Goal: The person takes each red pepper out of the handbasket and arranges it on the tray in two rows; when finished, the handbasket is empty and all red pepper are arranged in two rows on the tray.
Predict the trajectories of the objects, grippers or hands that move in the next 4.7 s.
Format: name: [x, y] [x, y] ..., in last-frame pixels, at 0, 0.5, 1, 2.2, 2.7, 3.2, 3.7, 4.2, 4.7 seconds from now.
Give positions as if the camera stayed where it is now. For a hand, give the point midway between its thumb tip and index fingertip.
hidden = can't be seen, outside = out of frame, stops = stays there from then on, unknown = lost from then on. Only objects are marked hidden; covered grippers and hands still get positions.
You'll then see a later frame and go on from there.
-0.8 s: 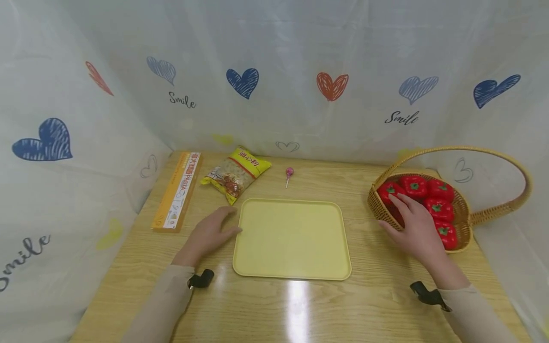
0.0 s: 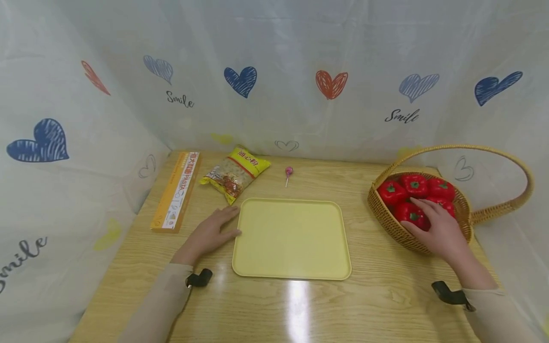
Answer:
red bell pepper: [411, 216] [411, 216] [410, 215] [413, 211] [413, 207] [411, 204] [403, 204] [388, 206] [372, 209]
right hand: [406, 213] [408, 217] [407, 216] [412, 209] [413, 205] [410, 201] [402, 202] [386, 205] [370, 209]

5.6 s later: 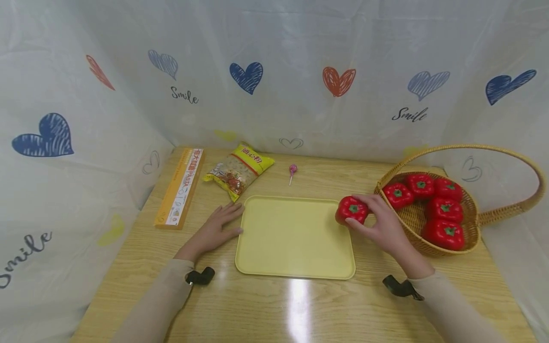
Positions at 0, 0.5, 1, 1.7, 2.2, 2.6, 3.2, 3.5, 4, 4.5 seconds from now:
red bell pepper: [352, 211] [339, 211] [326, 211] [309, 211] [297, 209] [286, 209] [273, 201] [266, 199] [261, 199] [262, 198]
right hand: [350, 210] [336, 209] [322, 210] [303, 211] [290, 209] [279, 208] [265, 200] [259, 198] stops

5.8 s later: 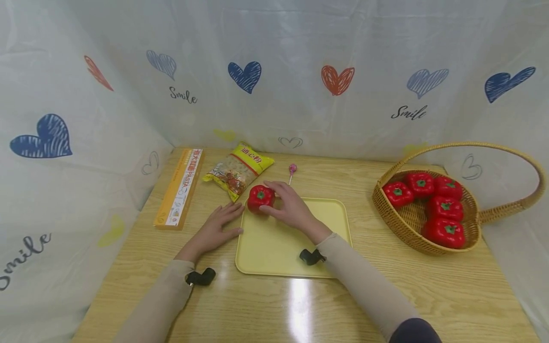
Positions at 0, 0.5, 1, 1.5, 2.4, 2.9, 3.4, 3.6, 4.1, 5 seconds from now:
right hand: [259, 195] [266, 196] [274, 196] [282, 200] [300, 202] [313, 201] [330, 202] [336, 202] [354, 200] [385, 192]

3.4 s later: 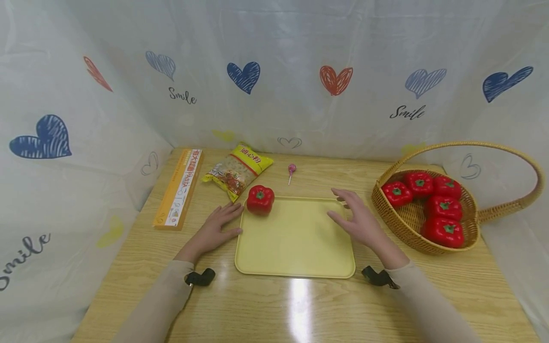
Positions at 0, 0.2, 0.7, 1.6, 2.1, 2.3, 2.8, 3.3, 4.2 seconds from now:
right hand: [329, 202] [335, 202] [353, 200] [384, 192] [393, 190] [395, 190] [397, 189] stops

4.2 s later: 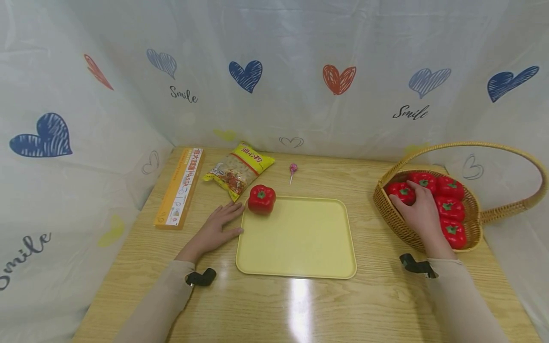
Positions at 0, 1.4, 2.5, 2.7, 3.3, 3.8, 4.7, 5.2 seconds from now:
red bell pepper: [401, 193] [404, 193] [407, 193] [407, 193] [407, 192] [402, 193] [377, 204] [365, 206]
right hand: [402, 188] [405, 188] [408, 189] [408, 189] [408, 187] [401, 189] [375, 201] [362, 206]

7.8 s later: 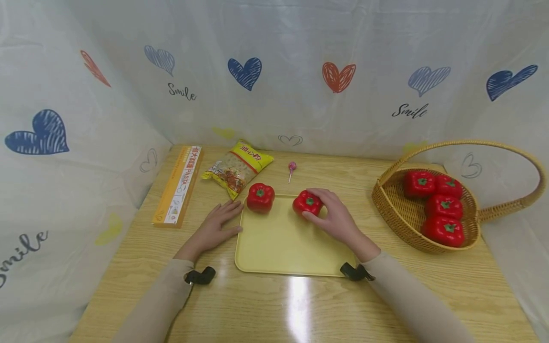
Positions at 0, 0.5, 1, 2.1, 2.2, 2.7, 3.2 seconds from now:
red bell pepper: [308, 204] [300, 200] stops
right hand: [302, 203] [295, 199] [293, 197] [293, 195] [293, 195] [298, 197] [304, 197]

